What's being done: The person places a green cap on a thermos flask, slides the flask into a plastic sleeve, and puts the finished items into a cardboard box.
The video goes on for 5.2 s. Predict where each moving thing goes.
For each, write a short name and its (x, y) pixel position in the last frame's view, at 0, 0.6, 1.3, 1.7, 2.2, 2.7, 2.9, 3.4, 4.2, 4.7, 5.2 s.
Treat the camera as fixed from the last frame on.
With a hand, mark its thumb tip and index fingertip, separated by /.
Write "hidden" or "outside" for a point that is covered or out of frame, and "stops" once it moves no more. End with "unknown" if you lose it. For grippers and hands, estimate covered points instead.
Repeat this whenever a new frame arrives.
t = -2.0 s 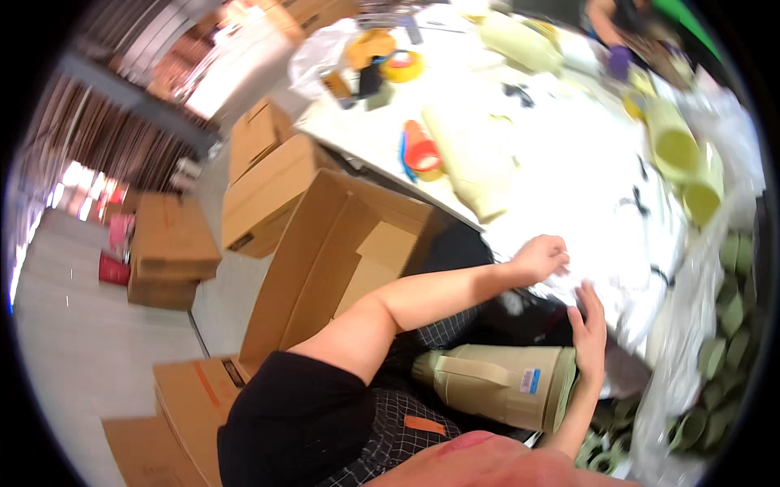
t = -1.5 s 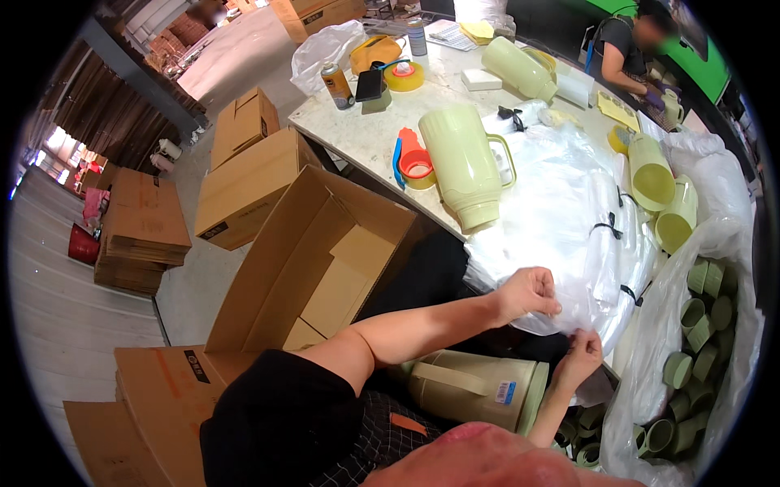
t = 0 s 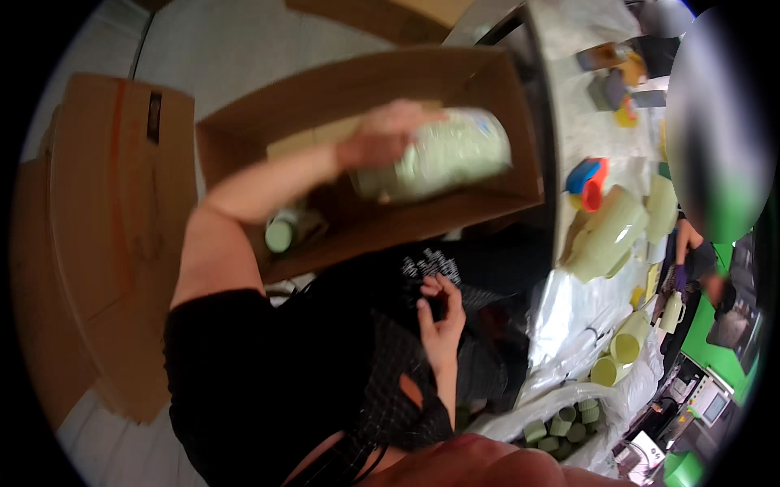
pale green thermos flask: (429, 156) (265, 160) hidden hidden hidden hidden hidden hidden hidden hidden hidden
clear plastic sleeve: (439, 156) (275, 157) hidden hidden hidden hidden hidden hidden hidden hidden hidden
pale green thermos flask: (606, 234) (606, 234) (568, 293) (500, 311) (521, 315) (524, 355) (523, 361) (536, 327) (515, 344) (507, 357) (482, 328)
green cup-shaped cap: hidden hidden hidden hidden (512, 418) (520, 412) (517, 409) (507, 379) hidden hidden hidden
left hand: (406, 143)/(432, 117) (276, 189)/(289, 173) (563, 247)/(572, 221) (523, 299)/(528, 290) (560, 296)/(558, 291) (537, 290)/(531, 290) (535, 304)/(533, 300) (571, 318)/(572, 306) (543, 334)/(551, 332) (516, 350)/(532, 343) (516, 352)/(518, 322)
right hand: (421, 300)/(438, 274) (447, 307)/(458, 294) (535, 336)/(564, 335) (510, 425)/(512, 437) (510, 435)/(519, 420) (515, 419)/(531, 417) (509, 418)/(528, 414) (505, 452)/(521, 436) (429, 349)/(440, 360) (396, 346)/(397, 348) (404, 340)/(395, 344)

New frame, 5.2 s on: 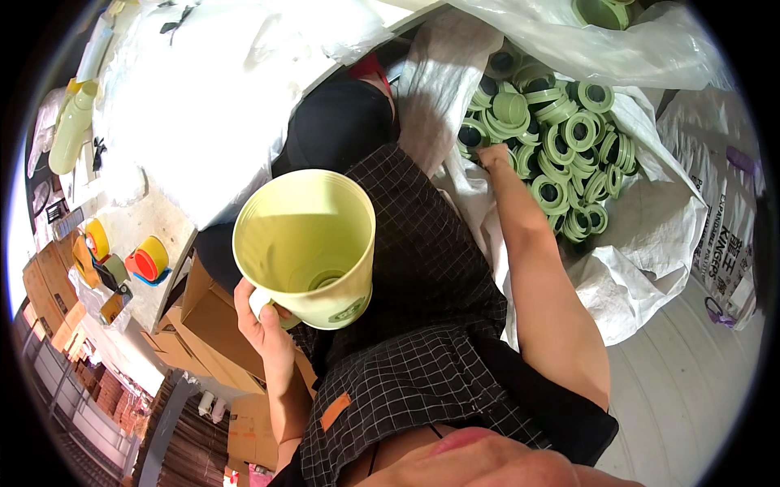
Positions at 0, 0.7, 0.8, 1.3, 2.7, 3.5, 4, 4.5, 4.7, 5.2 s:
pale green thermos flask: (310, 253) (339, 236) (335, 236) (326, 275) (326, 254) (332, 256) (219, 312) (367, 303) (381, 274) (360, 280)
green cup-shaped cap: hidden (315, 319) (312, 320) hidden (295, 314) (289, 339) (287, 353) (372, 311) (393, 280) (362, 280)
green ring-shaped flask base: (473, 138) (506, 114) (483, 100) (335, 235) (357, 199) (355, 200) (161, 288) hidden hidden hidden
clear plastic sleeve: hidden hidden hidden hidden (229, 145) (332, 189) (218, 304) (359, 297) (372, 270) (352, 270)
left hand: (265, 305)/(255, 271) (280, 290)/(272, 248) (282, 291)/(273, 249) (298, 299)/(276, 267) (211, 144)/(234, 145) (295, 277)/(256, 262) (251, 345)/(233, 336) (348, 300)/(352, 298) (372, 276)/(377, 277) (330, 286)/(327, 288)
right hand: (473, 146)/(487, 148) (503, 117)/(504, 94) (484, 125)/(482, 90) (342, 312)/(312, 251) (267, 147)/(279, 140) (424, 191)/(420, 173) (328, 325)/(285, 296) (326, 330)/(309, 310) (332, 328)/(314, 315) (187, 41)/(201, 7)

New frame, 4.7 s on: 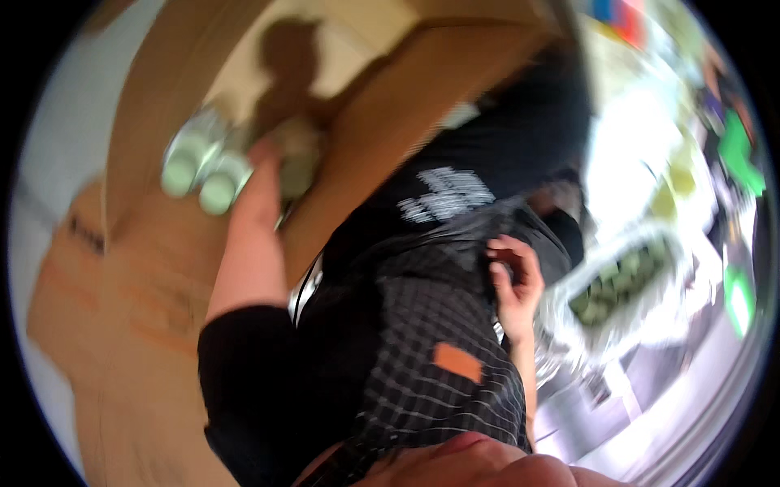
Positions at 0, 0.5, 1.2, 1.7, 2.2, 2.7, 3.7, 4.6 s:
pale green thermos flask: (292, 156) (330, 147) stops
green cup-shaped cap: (294, 174) (299, 146) hidden hidden hidden hidden hidden hidden
clear plastic sleeve: (295, 144) (331, 134) stops
pale green thermos flask: (680, 170) (680, 170) (674, 175) (523, 254) (558, 208) (606, 251) (538, 207) (547, 232)
green cup-shaped cap: hidden hidden hidden (584, 299) (580, 276) (577, 282) hidden (535, 250)
left hand: (280, 143)/(276, 147) (281, 106)/(266, 98) (577, 80)/(587, 75) (553, 240)/(551, 229) (572, 172)/(568, 173) (608, 275)/(612, 268) (573, 199)/(572, 186) (553, 224)/(559, 203)
right hand: (492, 264)/(500, 242) (646, 203)/(647, 203) (655, 213)/(654, 209) (597, 289)/(594, 293) (587, 292)/(590, 278) (586, 282)/(592, 263) (508, 236)/(513, 236) (474, 197)/(479, 203)

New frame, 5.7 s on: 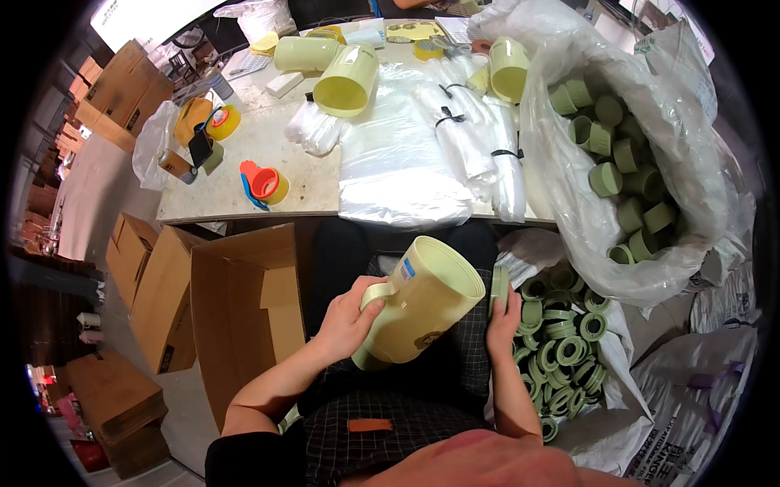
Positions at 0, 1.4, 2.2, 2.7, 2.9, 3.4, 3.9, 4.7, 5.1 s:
pale green thermos flask: (420, 302) (436, 324) (419, 320) (428, 312) (410, 302) (420, 308) (420, 308) (293, 326) (346, 369)
green cup-shaped cap: (369, 357) hidden hidden (362, 333) (351, 334) (357, 349) (357, 349) (283, 360) (348, 379)
green ring-shaped flask base: (500, 292) (484, 292) (476, 295) (475, 285) (452, 272) (469, 266) (469, 266) (290, 288) hidden
clear plastic sleeve: hidden hidden hidden (430, 205) (406, 201) (449, 207) (480, 223) (290, 320) (341, 360)
left hand: (382, 299)/(384, 281) (413, 342)/(409, 313) (382, 329)/(379, 288) (424, 210)/(423, 208) (397, 192)/(399, 197) (443, 208)/(447, 217) (434, 246)/(431, 220) (281, 354)/(281, 351) (328, 378)/(324, 377)
right hand: (501, 294)/(504, 283) (471, 234)/(449, 263) (450, 236)/(437, 253) (448, 232)/(437, 250) (426, 221)/(421, 229) (463, 215)/(463, 211) (512, 261)/(507, 257) (321, 371)/(303, 347) (359, 318)/(358, 305)

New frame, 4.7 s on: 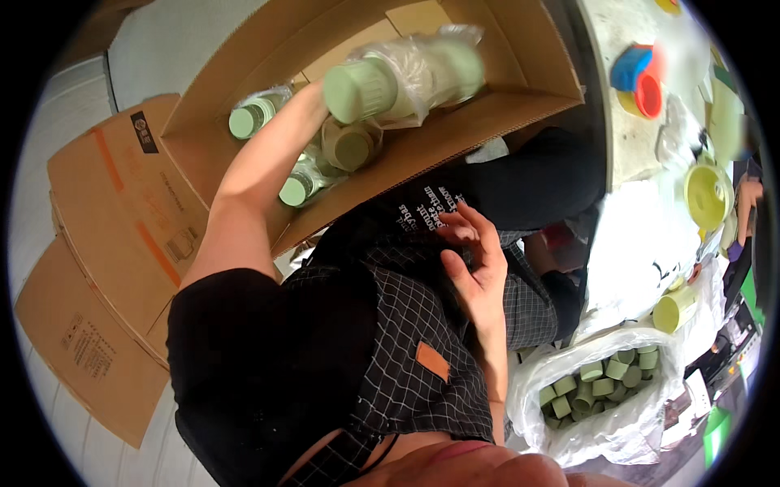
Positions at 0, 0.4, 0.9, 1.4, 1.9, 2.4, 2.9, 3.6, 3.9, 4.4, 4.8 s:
pale green thermos flask: (408, 78) (368, 131) (376, 126) stops
green cup-shaped cap: (356, 90) (361, 140) (372, 134) stops
clear plastic sleeve: (417, 75) (379, 119) (386, 117) stops
pale green thermos flask: (708, 195) (708, 195) (711, 209) (664, 203) (590, 244) (607, 305) (606, 280) (536, 243) (539, 312) (535, 332) (525, 354)
green cup-shaped cap: hidden hidden hidden (604, 407) (594, 359) (574, 354) (551, 332) (536, 332) (528, 332) (513, 333) (493, 332)
green ring-shaped flask base: hidden hidden hidden hidden hidden hidden hidden hidden hidden (483, 300) (553, 362)
left hand: (367, 88)/(365, 79) (346, 129)/(342, 121) (390, 51)/(392, 37) (650, 230)/(651, 232) (624, 211)/(619, 217) (609, 329)/(608, 321) (599, 288)/(636, 258) (571, 288)/(577, 249) (555, 319)/(571, 291) (545, 323)/(558, 302) (529, 323)/(547, 307)
right hand: (444, 257)/(463, 210) (522, 278)/(531, 263) (701, 233)/(719, 240) (613, 345)/(628, 351) (597, 351)/(589, 364) (584, 348)/(587, 315) (555, 321)/(562, 293) (496, 275)/(500, 276) (498, 237)/(501, 238) (500, 314)/(499, 304) (523, 374)/(552, 352)

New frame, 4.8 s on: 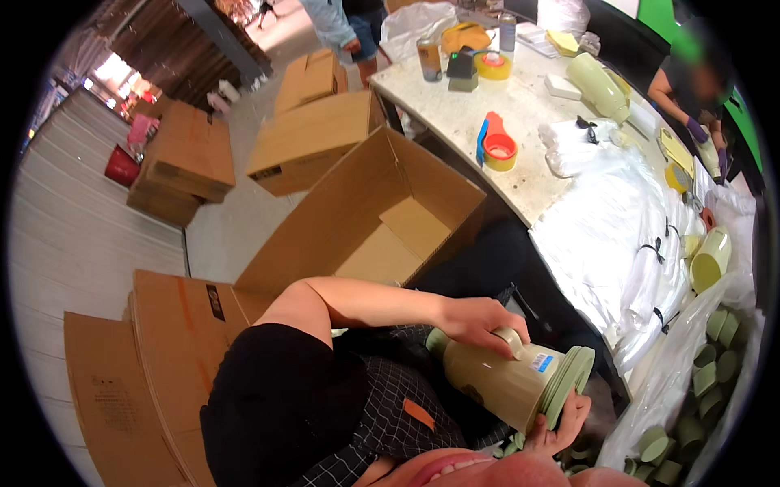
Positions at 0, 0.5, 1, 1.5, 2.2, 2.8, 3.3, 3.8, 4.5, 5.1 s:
pale green thermos flask: (506, 375) (513, 349) (521, 351) (537, 350) (513, 362) (513, 362) (520, 294) (520, 281) (396, 286) (403, 280)
green cup-shaped cap: (439, 345) (447, 323) (457, 326) (469, 329) (456, 338) hidden hidden hidden (395, 294) (399, 285)
green ring-shaped flask base: (568, 386) (566, 367) (559, 366) (562, 376) (562, 382) (562, 382) (548, 266) (551, 241) hidden hidden
clear plastic sleeve: hidden hidden hidden (578, 267) (599, 323) (586, 357) (529, 292) (527, 284) (400, 278) (407, 273)
left hand: (507, 356)/(525, 340) (487, 387)/(517, 351) (491, 348)/(515, 321) (588, 267)/(581, 271) (593, 299)/(592, 299) (550, 355)/(573, 342) (492, 299)/(502, 270) (474, 308)/(474, 280) (380, 289)/(382, 297) (375, 261)/(369, 256)
right hand: (537, 416)/(569, 385) (561, 379)/(570, 365) (558, 370)/(572, 355) (584, 337)/(581, 337) (612, 373)/(618, 372) (595, 400)/(599, 397) (509, 358)/(511, 358) (471, 348)/(504, 328) (460, 351)/(473, 332) (515, 252)/(516, 234)

